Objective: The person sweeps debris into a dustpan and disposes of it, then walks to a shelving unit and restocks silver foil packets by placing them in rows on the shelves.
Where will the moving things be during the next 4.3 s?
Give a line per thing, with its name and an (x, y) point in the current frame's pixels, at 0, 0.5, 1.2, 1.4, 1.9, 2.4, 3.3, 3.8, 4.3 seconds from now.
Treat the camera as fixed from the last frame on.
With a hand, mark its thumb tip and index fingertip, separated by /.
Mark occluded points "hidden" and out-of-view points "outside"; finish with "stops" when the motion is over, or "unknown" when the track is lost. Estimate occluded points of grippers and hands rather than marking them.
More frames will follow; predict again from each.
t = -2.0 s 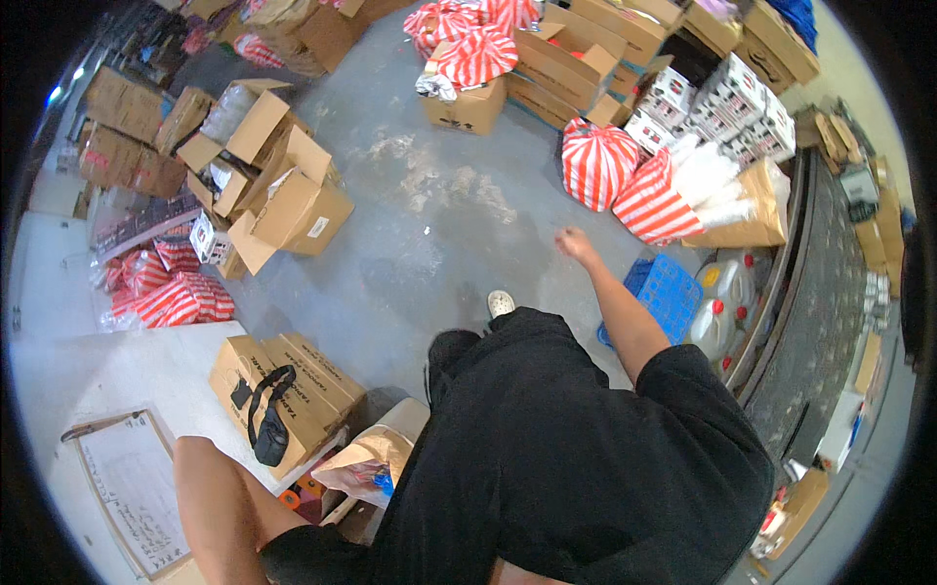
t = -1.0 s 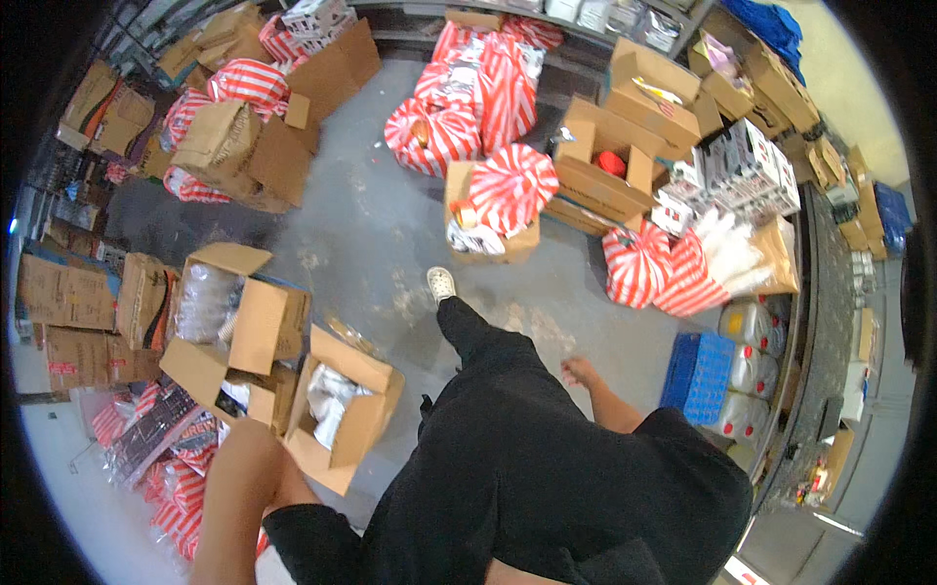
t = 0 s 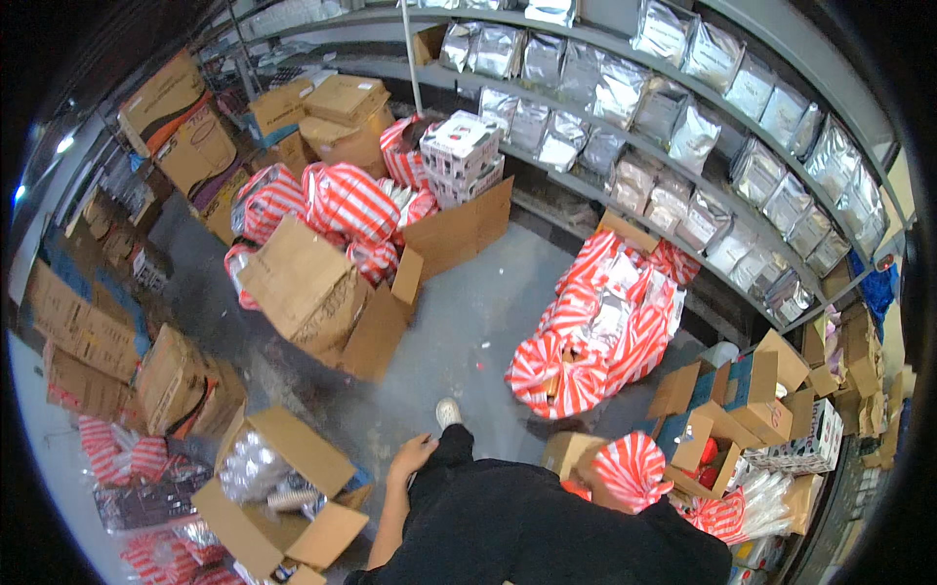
left hand: (435, 441)/(428, 434) (445, 274)/(445, 278) (573, 106)/(574, 107) (538, 89)/(543, 91) outside outside (441, 0)/outside (429, 12)/outside (424, 3)/outside
right hand: (571, 464)/(568, 471) (541, 387)/(540, 393) (534, 191)/(536, 195) (514, 180)/(515, 179) (568, 8)/(580, 5) (568, 15)/(588, 6) (456, 3)/outside (441, 12)/outside outside

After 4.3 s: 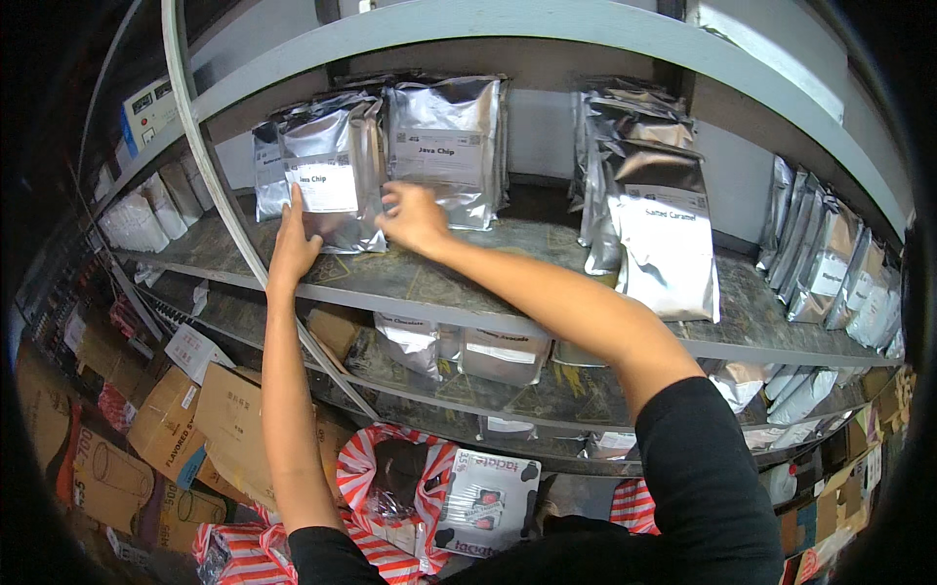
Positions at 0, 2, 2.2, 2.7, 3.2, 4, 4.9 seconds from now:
bunch of silver Java Chip packets: (442, 154) (302, 212) (295, 198) (287, 206) (294, 209) hidden hidden
bunch of silver Java Chip packets: hidden (450, 152) (450, 152) (454, 151) (429, 194) (279, 209) (284, 226)
left hand: (314, 235)/(292, 184) (350, 267)/(286, 250) (345, 261)/(285, 245) (333, 263)/(280, 247) (302, 284)/(290, 267) (303, 265)/(271, 250) (298, 283)/(269, 267)
right hand: (375, 219)/(395, 192) (302, 164)/(356, 152) (301, 156)/(363, 132) (450, 148)/(512, 141) (463, 146)/(463, 151) (285, 199)/(313, 183) (279, 270)/(258, 241)

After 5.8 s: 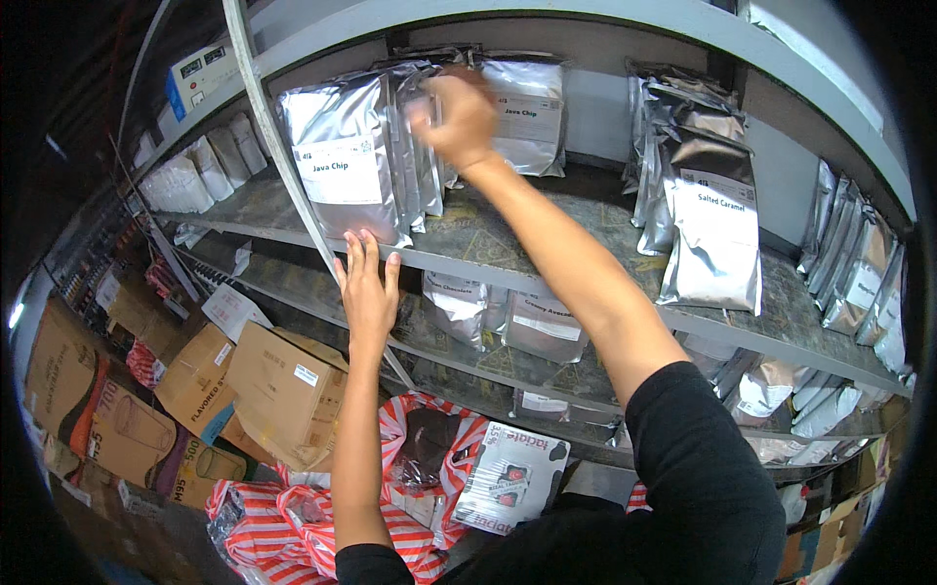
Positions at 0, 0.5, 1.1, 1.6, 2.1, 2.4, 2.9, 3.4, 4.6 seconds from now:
bunch of silver Java Chip packets: (344, 161) (367, 151) (353, 158) (353, 161) (353, 160) (351, 160) (353, 163) (331, 162) (331, 162)
bunch of silver Java Chip packets: (524, 116) (548, 108) (522, 115) (502, 71) (450, 65) (415, 56) (378, 59) (333, 76) hidden
bunch of silver Salted Caramel packets: (714, 227) (714, 227) (714, 227) (714, 227) (714, 227) (714, 227) (714, 227) (714, 227) (701, 196)
left hand: (394, 259)/(366, 233) (423, 248)/(388, 222) (410, 253)/(373, 229) (410, 253)/(371, 227) (413, 254)/(374, 228) (415, 248)/(372, 226) (419, 250)/(374, 229) (399, 259)/(357, 235) (678, 224)/(641, 180)
right hand: (408, 119)/(425, 87) (552, 121)/(581, 120) (528, 111)/(557, 117) (571, 47)/(551, 56) (465, 17)/(445, 23) (464, 11)/(462, 10) (421, 15)/(434, 8) (378, 50)/(410, 35) (715, 217)/(728, 196)

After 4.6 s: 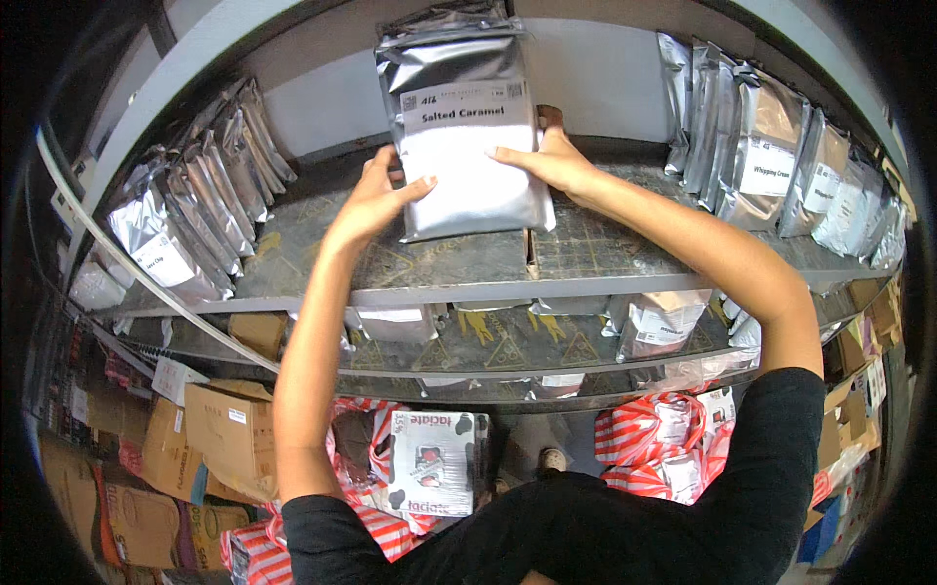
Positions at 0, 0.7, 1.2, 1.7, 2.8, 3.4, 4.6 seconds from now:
bunch of silver Salted Caramel packets: (466, 139) (458, 170) (279, 158) (311, 122) (304, 121) (304, 121) hidden
bunch of silver Salted Caramel packets: hidden hidden (457, 103) (457, 103) (457, 103) (458, 107) (286, 149)
left hand: (436, 183)/(399, 151) (429, 167)/(405, 152) (273, 184)/(264, 174) (315, 172)/(304, 161) (386, 115)/(379, 117) (422, 107)/(409, 120) (297, 217)/(290, 218)
right hand: (492, 153)/(525, 121) (474, 192)/(508, 143) (307, 193)/(334, 135) (318, 139)/(355, 110) (523, 73)/(551, 73) (468, 142)/(506, 103) (310, 204)/(333, 123)

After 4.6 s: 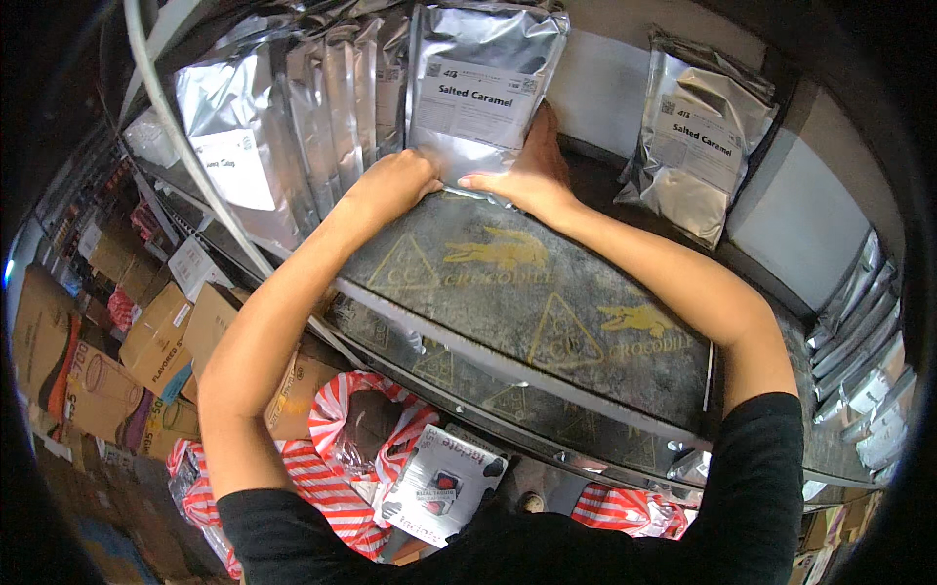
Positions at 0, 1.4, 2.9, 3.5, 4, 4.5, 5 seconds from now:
bunch of silver Salted Caramel packets: (700, 143) (688, 154) (435, 121) (424, 130) (443, 125) stops
left hand: (438, 186)/(426, 180) (688, 142)/(664, 119) (392, 220)/(380, 212) (467, 219)/(447, 210) (582, 315)/(574, 290) (836, 399)/(834, 359) (854, 380)/(844, 327)
right hand: (468, 181)/(538, 98) (677, 219)/(716, 202) (383, 174)/(363, 118) (401, 17)/(415, 8) (899, 346)/(903, 323) (668, 545)/(670, 546) outside

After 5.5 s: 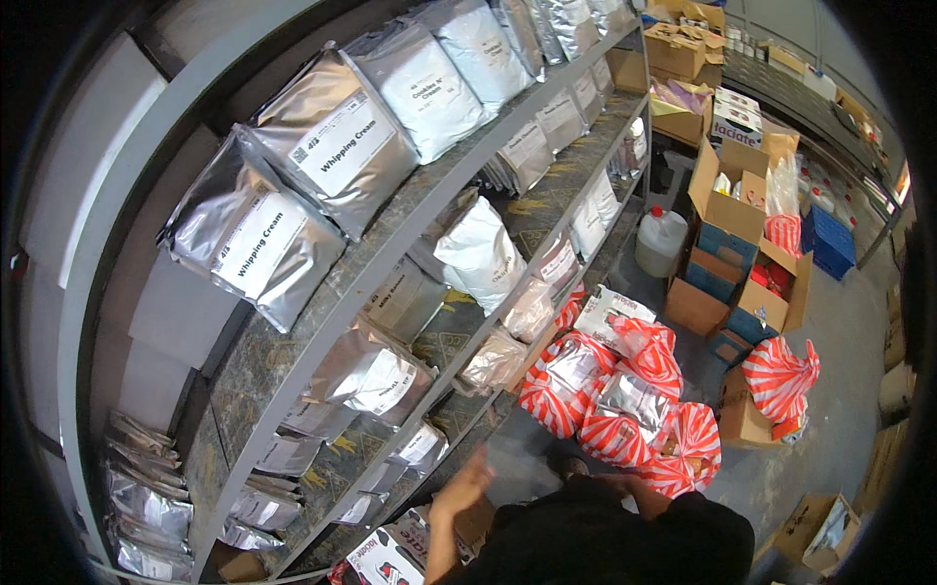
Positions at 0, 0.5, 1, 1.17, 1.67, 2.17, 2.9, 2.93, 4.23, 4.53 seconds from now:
silver foil packet: hidden hidden hidden hidden hidden hidden hidden hidden (606, 42) (687, 144)
left hand: (483, 478)/(477, 464) (532, 501)/(529, 490) (551, 579)/(546, 584) outside (584, 505)/(585, 505) (633, 521)/(632, 520) (614, 382)/(611, 379) (617, 356)/(614, 353) (621, 39)/(595, 38) (707, 124)/(675, 120)
right hand: (597, 473)/(599, 475) (601, 457)/(605, 456) (641, 505)/(647, 501) (665, 511)/(666, 510) (726, 501)/(722, 504) (767, 495)/(763, 501) (802, 459)/(797, 464) (801, 460)/(795, 465) (696, 142)/(657, 112) (694, 156)/(675, 172)

